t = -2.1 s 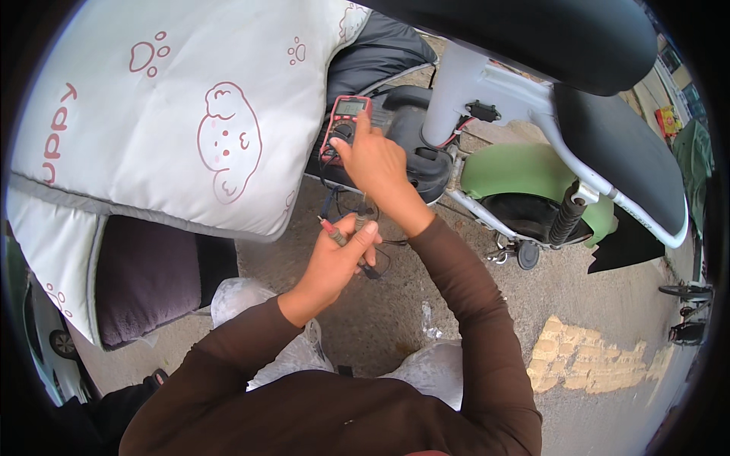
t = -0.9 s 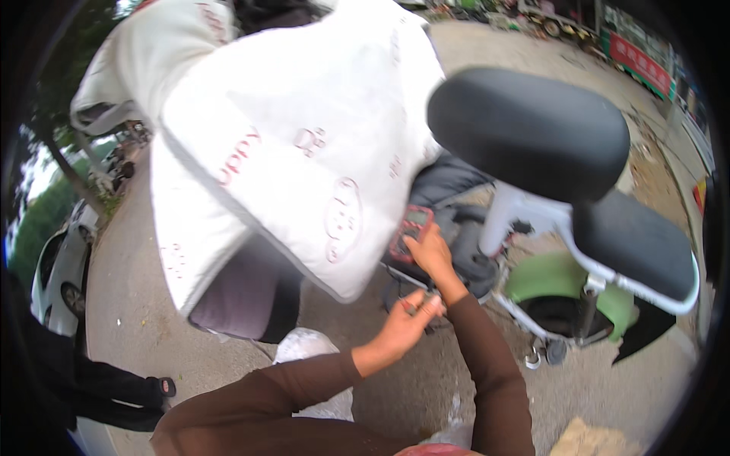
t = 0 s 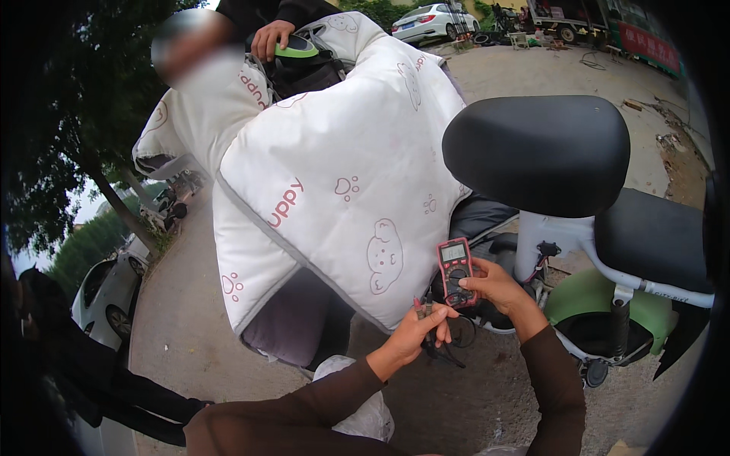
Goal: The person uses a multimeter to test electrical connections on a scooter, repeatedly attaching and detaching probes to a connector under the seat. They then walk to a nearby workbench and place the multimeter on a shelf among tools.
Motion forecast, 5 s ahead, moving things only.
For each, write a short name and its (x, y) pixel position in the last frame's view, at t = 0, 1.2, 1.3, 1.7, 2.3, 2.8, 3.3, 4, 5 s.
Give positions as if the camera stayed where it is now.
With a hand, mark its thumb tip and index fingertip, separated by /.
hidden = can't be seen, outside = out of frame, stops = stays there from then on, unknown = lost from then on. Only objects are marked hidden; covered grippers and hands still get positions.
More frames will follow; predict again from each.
red multimeter with test leads: (457, 274) (453, 332) (450, 335) (445, 338) (431, 381) (413, 453) (157, 402) (140, 283) (158, 320)
left hand: (444, 309)/(454, 316) (440, 342)/(461, 335) (438, 341)/(459, 336) (431, 340)/(457, 334) (412, 377)/(442, 392) (378, 449)/outside (123, 390)/(183, 413) (125, 281)/(153, 287) (142, 314)/(170, 327)
right hand: (461, 284)/(459, 263) (512, 418)/(513, 416) (503, 437)/(503, 436) (484, 447)/(484, 447) outside outside outside/(476, 451) (192, 96)/(197, 96) (253, 107)/(261, 100)

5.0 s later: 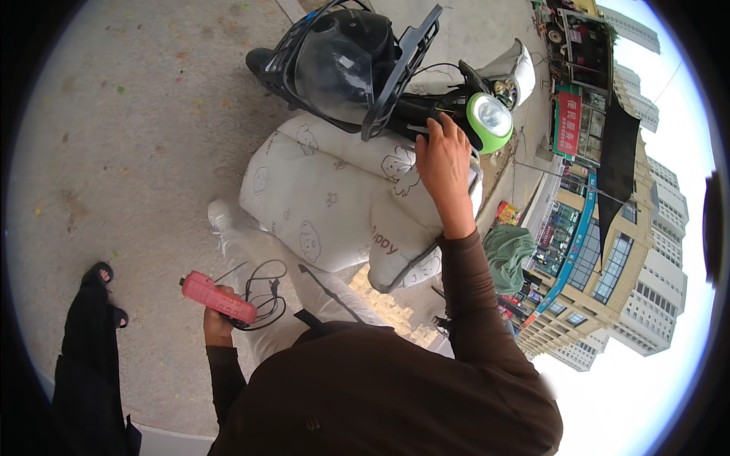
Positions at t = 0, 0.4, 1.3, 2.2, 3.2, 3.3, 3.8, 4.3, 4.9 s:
red multimeter with test leads: (218, 298) (213, 297) (217, 299) (215, 299) (248, 313) (257, 321) (363, 335) (406, 325) (448, 294)
left hand: (209, 314)/(223, 288) (205, 308)/(217, 288) (207, 312)/(221, 292) (208, 316)/(219, 294) (245, 337)/(242, 291) (255, 341)/(251, 298) (358, 349)/(362, 327) (409, 333)/(404, 316) (452, 295)/(445, 291)
right hand: (424, 138)/(432, 118) (446, 119)/(446, 115) (445, 91)/(452, 84) (463, 131)/(460, 128) (374, 330)/(380, 321) (376, 330)/(379, 319) (376, 354)/(376, 347) (413, 335)/(412, 331) (428, 335)/(427, 332)

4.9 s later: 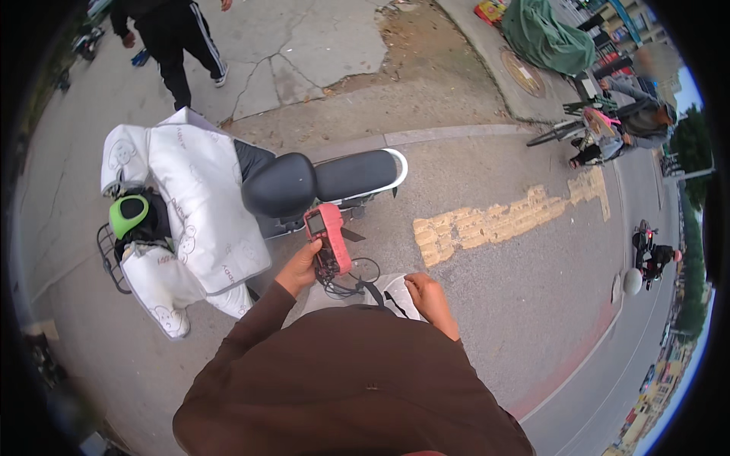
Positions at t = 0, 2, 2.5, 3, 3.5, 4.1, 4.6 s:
red multimeter with test leads: (327, 239) outside outside outside outside outside outside
left hand: (318, 241)/(333, 235) outside outside outside outside outside outside
right hand: (407, 285)/(407, 281) (445, 72)/(447, 75) outside (390, 5)/(393, 8) outside outside outside

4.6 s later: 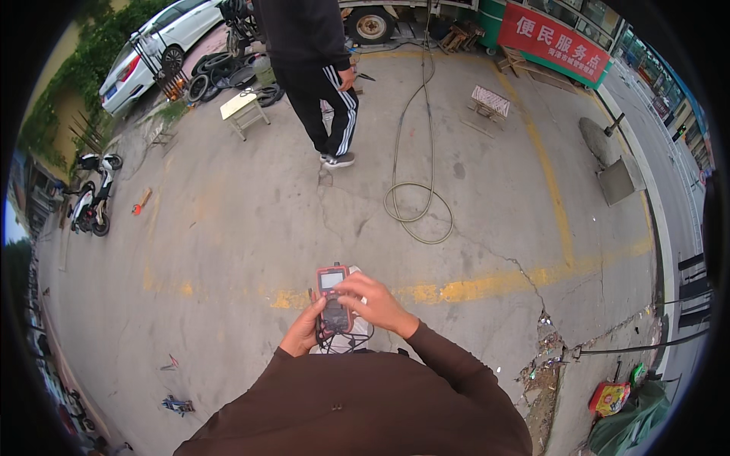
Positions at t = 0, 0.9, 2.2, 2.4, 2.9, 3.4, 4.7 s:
red multimeter with test leads: (334, 298) (348, 48) outside outside outside outside outside
left hand: (321, 293)/(338, 292) (341, 45)/(351, 51) outside outside outside outside outside
right hand: (345, 297)/(341, 288) (360, 60)/(359, 59) (339, 11)/(343, 3) (358, 19)/(361, 17) (353, 16)/(346, 23) (372, 13)/(376, 4) (376, 8)/(375, 10)

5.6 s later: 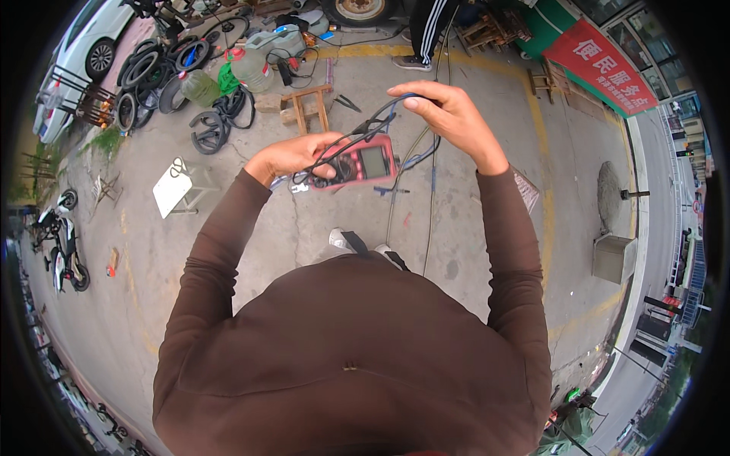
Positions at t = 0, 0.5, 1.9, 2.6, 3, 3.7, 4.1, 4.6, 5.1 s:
red multimeter with test leads: (352, 163) (386, 84) (465, 60) (445, 104) (467, 33) outside outside hidden hidden
left hand: (337, 177)/(355, 149) (352, 91)/(358, 67) (441, 71)/(430, 44) (429, 92)/(439, 92) (452, 24)/(462, 32) outside outside outside outside
right hand: (402, 106)/(390, 99) (366, 161)/(361, 164) (406, 203)/(398, 198) (478, 81)/(470, 80) (505, 28)/(483, 30) outside outside unknown

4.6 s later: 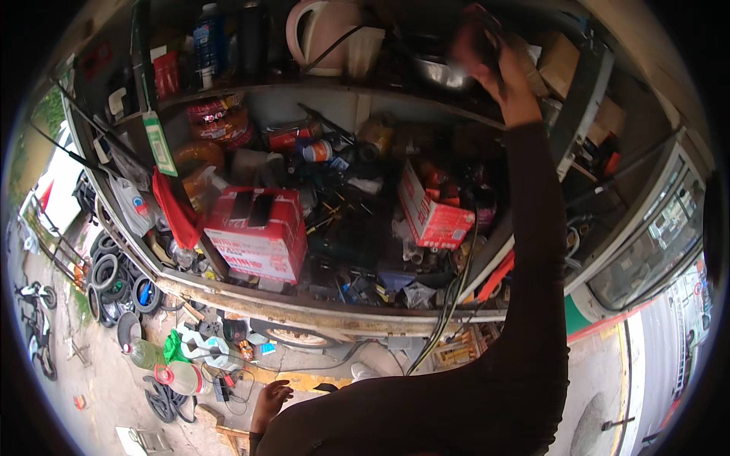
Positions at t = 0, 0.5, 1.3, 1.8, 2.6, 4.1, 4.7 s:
red multimeter with test leads: (479, 48) (389, 39) hidden hidden hidden hidden hidden
left hand: (286, 392)/(286, 386) (302, 374)/(303, 371) (301, 360)/(303, 358) (296, 377)/(298, 375) (319, 391)/(320, 390) (328, 382)/(328, 381) (329, 380)/(328, 380)
right hand: (479, 34)/(464, 29) (384, 19)/(387, 16) (405, 21)/(408, 24) (422, 232)/(399, 229) (354, 320)/(357, 320) (361, 322)/(362, 321) (361, 327)/(362, 326)

